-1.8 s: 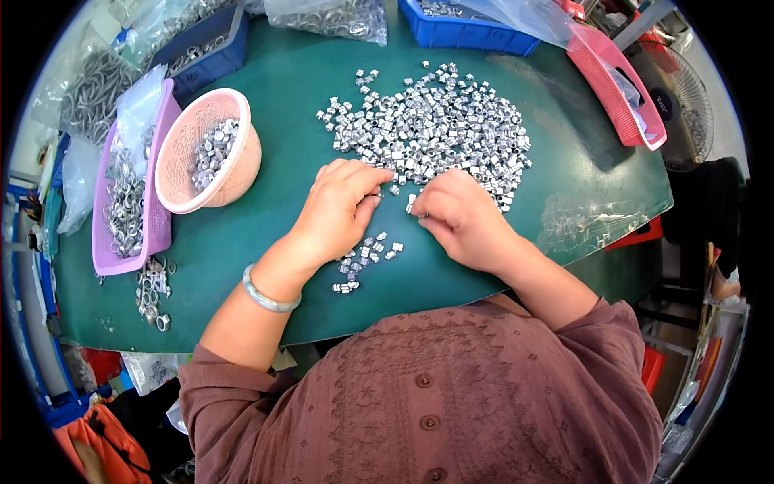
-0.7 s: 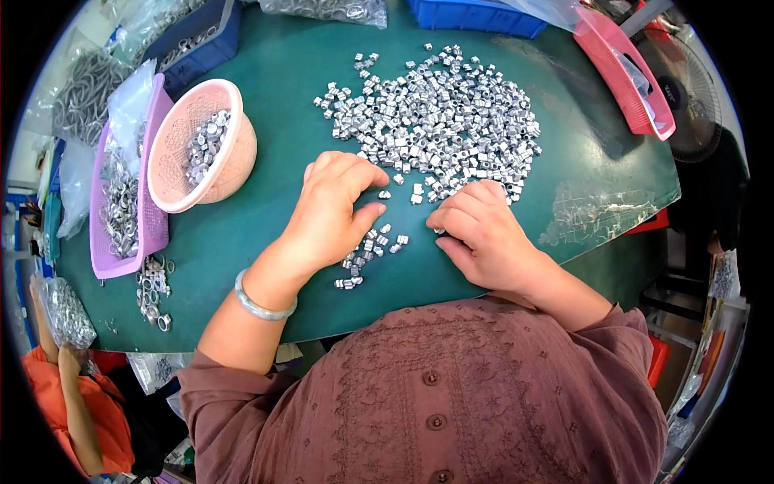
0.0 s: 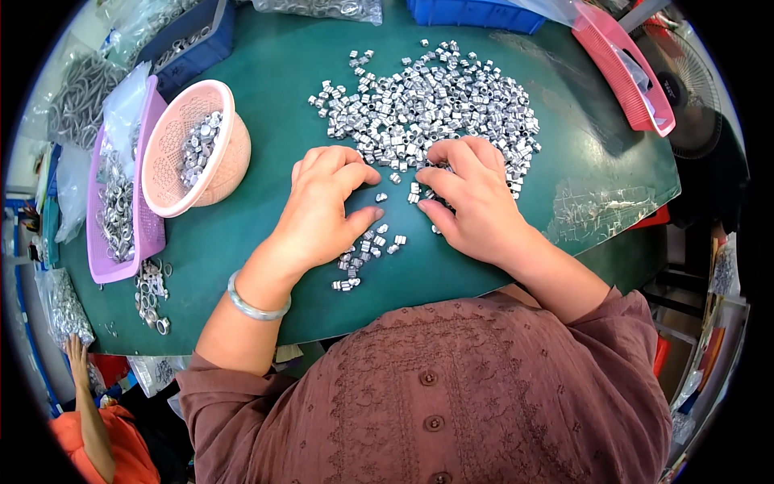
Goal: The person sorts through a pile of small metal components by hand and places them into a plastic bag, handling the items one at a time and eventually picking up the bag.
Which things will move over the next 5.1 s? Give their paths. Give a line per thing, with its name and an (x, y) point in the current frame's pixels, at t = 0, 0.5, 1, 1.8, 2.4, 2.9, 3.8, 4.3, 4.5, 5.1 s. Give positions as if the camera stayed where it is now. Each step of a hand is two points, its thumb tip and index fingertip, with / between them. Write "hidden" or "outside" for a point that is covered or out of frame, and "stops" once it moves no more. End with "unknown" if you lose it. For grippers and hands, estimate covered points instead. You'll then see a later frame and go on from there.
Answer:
left hand: (369, 211)/(373, 181) (346, 198)/(350, 171) (346, 203)/(373, 187) (385, 194)/(391, 178) (392, 190)/(393, 181) (381, 200)/(398, 185) (409, 207)/(415, 192) (419, 209)/(422, 196) (415, 214)/(415, 201) (413, 217)/(422, 201)
right hand: (427, 204)/(424, 181) (425, 212)/(420, 191) (426, 208)/(423, 196) (428, 204)/(423, 193) (445, 184)/(435, 175) (450, 191)/(430, 184) (454, 208)/(445, 192) (454, 213)/(448, 202) (452, 214)/(449, 201) (459, 209)/(452, 198)

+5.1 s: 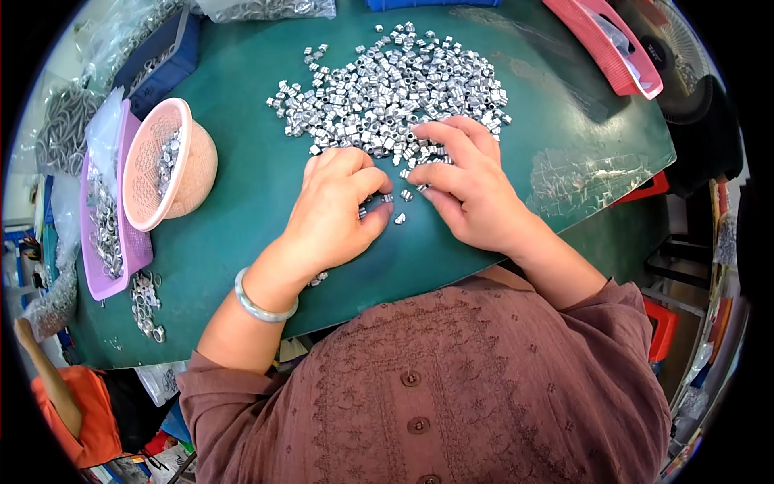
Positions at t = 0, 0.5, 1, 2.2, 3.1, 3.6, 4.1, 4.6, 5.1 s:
left hand: (380, 206)/(387, 190) (390, 204)/(394, 192) (386, 206)/(390, 193) (408, 199)/(412, 190) (407, 204)/(427, 198) (425, 200)/(439, 192) (424, 199)/(437, 194) (433, 189)/(438, 182) (427, 200)/(435, 187)
right hand: (428, 194)/(417, 183) (429, 197)/(425, 190) (434, 203)/(430, 194) (451, 196)/(444, 190) (470, 194)/(457, 187) (464, 193)/(462, 183) (470, 200)/(469, 190) (458, 188)/(460, 180) (472, 210)/(473, 200)

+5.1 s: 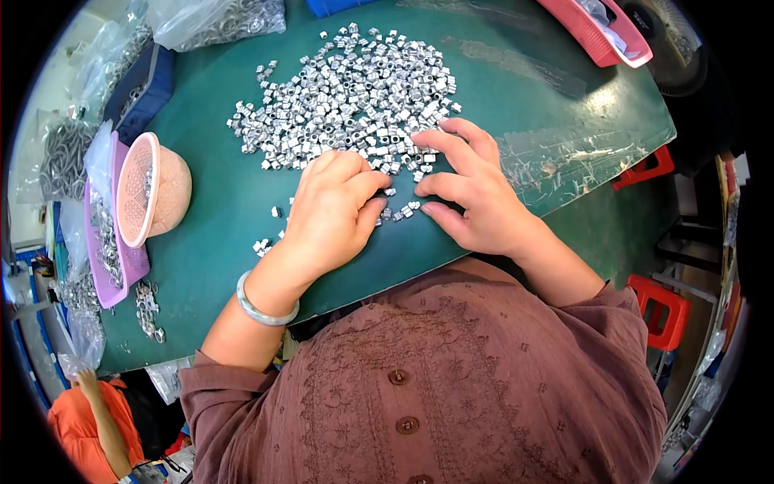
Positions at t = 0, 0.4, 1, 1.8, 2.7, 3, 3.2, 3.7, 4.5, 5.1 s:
left hand: (379, 200)/(384, 187) (378, 203)/(385, 190) (408, 188)/(406, 178) (398, 188)/(399, 185) (397, 177)/(398, 168) (398, 175)/(402, 163) (399, 176)/(402, 164) (409, 198)/(414, 182) (408, 203)/(413, 190) (376, 182)/(385, 172)
right hand: (428, 207)/(426, 196) (431, 207)/(426, 198) (438, 182)/(435, 170) (433, 180)/(434, 169) (430, 168)/(423, 155) (430, 170)/(422, 158) (441, 170)/(432, 157) (451, 168)/(439, 157) (446, 175)/(439, 165) (437, 151)/(429, 139)

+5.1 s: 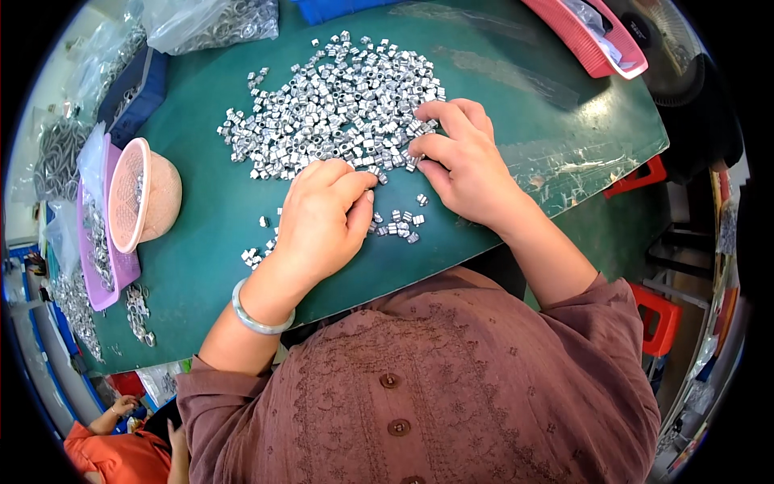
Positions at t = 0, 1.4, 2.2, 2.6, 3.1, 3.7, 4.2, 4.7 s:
small silver metal component: hidden hidden hidden (426, 158) (422, 175) (428, 173) (431, 193) (431, 193)
left hand: (363, 194)/(372, 183) (360, 191)/(367, 182) (356, 195)/(362, 186) (353, 196)/(360, 184) (349, 197)/(355, 184) unknown
right hand: (424, 162)/(416, 151) (409, 166)/(403, 156) (444, 181)/(433, 173) (442, 168)/(432, 162) (435, 169)/(436, 165) (437, 172)/(434, 169) (433, 156)/(423, 143) (427, 155)/(418, 141)

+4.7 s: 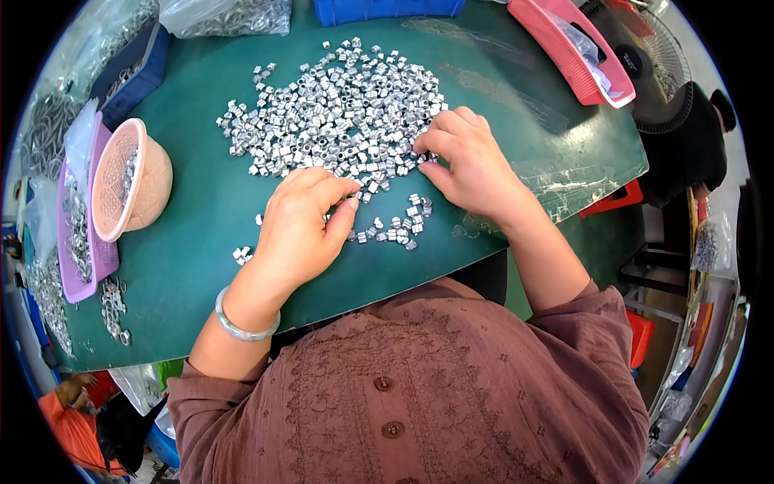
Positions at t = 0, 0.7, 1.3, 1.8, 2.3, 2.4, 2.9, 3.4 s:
small silver metal component: hidden (435, 164) (436, 170) (436, 161) (438, 166) (438, 186) hidden hidden
right hand: (425, 167)/(419, 153) (446, 195)/(444, 187) (447, 172)/(443, 166) (436, 162)/(446, 157) (452, 162)/(444, 161) (453, 176)/(440, 172) (423, 185)/(419, 177) (416, 187)/(408, 176)

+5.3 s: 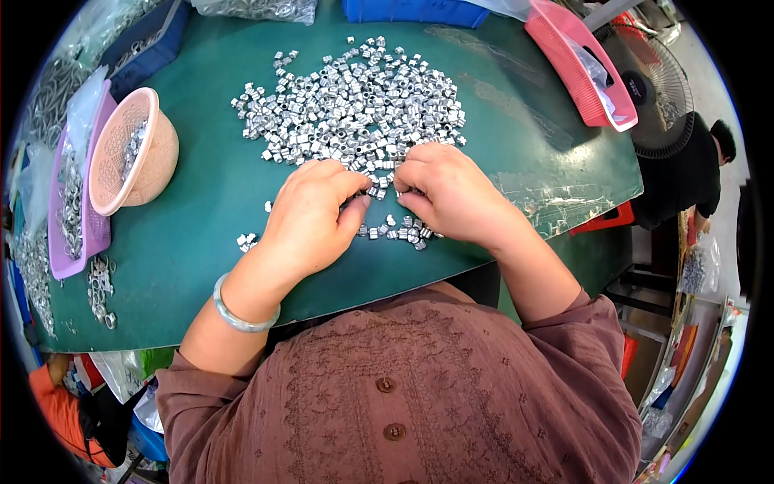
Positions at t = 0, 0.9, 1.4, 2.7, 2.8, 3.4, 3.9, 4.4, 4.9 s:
left hand: (360, 199)/(364, 186) (355, 192)/(359, 182) (354, 193)/(358, 181) (331, 178)/(336, 171) (327, 176)/(331, 169) (335, 204)/(340, 196) (351, 208)/(346, 195) (346, 209)/(346, 195) (333, 195)/(345, 179)
right hand: (404, 196)/(405, 189) (415, 182)/(407, 179) (401, 198)/(406, 192) (381, 201)/(379, 199) (381, 201)/(380, 199) (379, 191)/(374, 184) (380, 194)/(379, 189) (393, 190)/(381, 190) (387, 181)/(377, 176)

